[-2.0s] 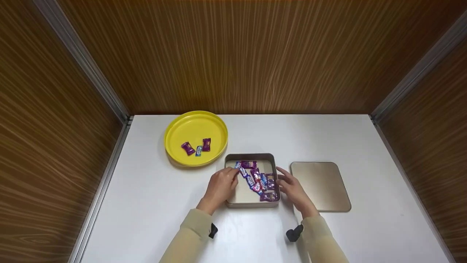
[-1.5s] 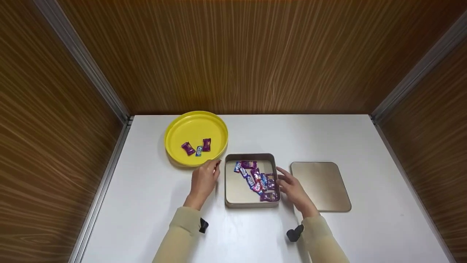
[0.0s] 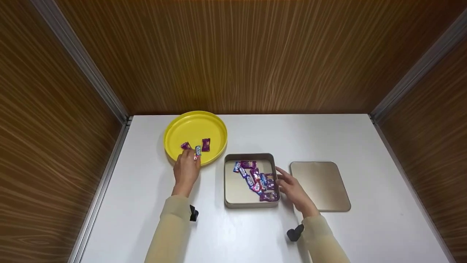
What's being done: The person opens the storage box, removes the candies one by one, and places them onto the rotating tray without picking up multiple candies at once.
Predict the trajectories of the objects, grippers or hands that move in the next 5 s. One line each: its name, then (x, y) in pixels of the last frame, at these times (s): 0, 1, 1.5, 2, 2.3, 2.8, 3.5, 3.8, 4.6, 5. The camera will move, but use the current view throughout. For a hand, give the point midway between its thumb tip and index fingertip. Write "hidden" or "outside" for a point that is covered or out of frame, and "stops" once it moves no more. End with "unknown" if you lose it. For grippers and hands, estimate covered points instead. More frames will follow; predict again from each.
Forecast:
dark blue wrapped candy: (250, 180) (250, 180) hidden hidden hidden (246, 192) (246, 192) (246, 192) (229, 171) (207, 160)
left hand: (202, 153) (244, 173) (257, 182) (255, 183) (252, 185) (246, 187) (248, 187) (248, 187) (236, 169) (214, 159)

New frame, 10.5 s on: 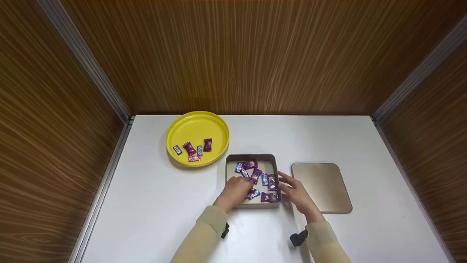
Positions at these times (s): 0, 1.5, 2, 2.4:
left hand: (253, 186) (213, 157) (206, 152) (205, 152)

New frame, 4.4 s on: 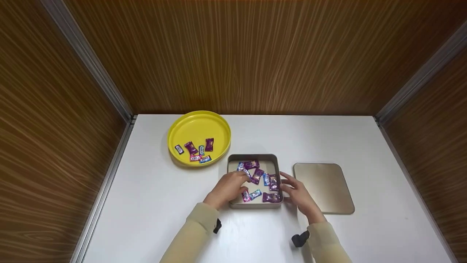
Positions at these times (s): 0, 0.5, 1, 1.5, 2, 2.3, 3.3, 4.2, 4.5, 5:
pink-red wrapped candy: (246, 196) (246, 197) (248, 197) (248, 196) (248, 194) (250, 185) (215, 158) (214, 151) stops
left hand: (253, 183) (249, 191) (250, 190) (248, 188) (251, 190) (251, 183) (219, 159) (216, 152) (219, 152) (232, 159)

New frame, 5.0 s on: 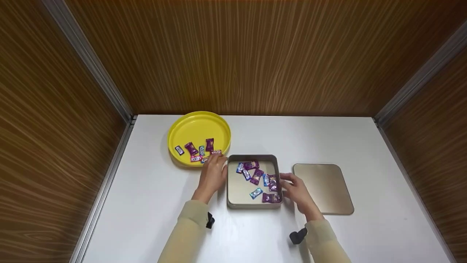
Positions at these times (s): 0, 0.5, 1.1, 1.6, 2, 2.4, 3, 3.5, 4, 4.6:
light blue wrapped candy: (256, 193) (256, 193) (256, 193) (250, 191) (249, 193) (246, 190) (230, 170) (206, 157) (194, 155) (194, 150)
left hand: (231, 160) (254, 175) (253, 191) (250, 192) (247, 192) (244, 188) (232, 167) (207, 155) (196, 155) (196, 151)
right hand: (283, 176) (282, 170) (281, 171) (275, 172) stops

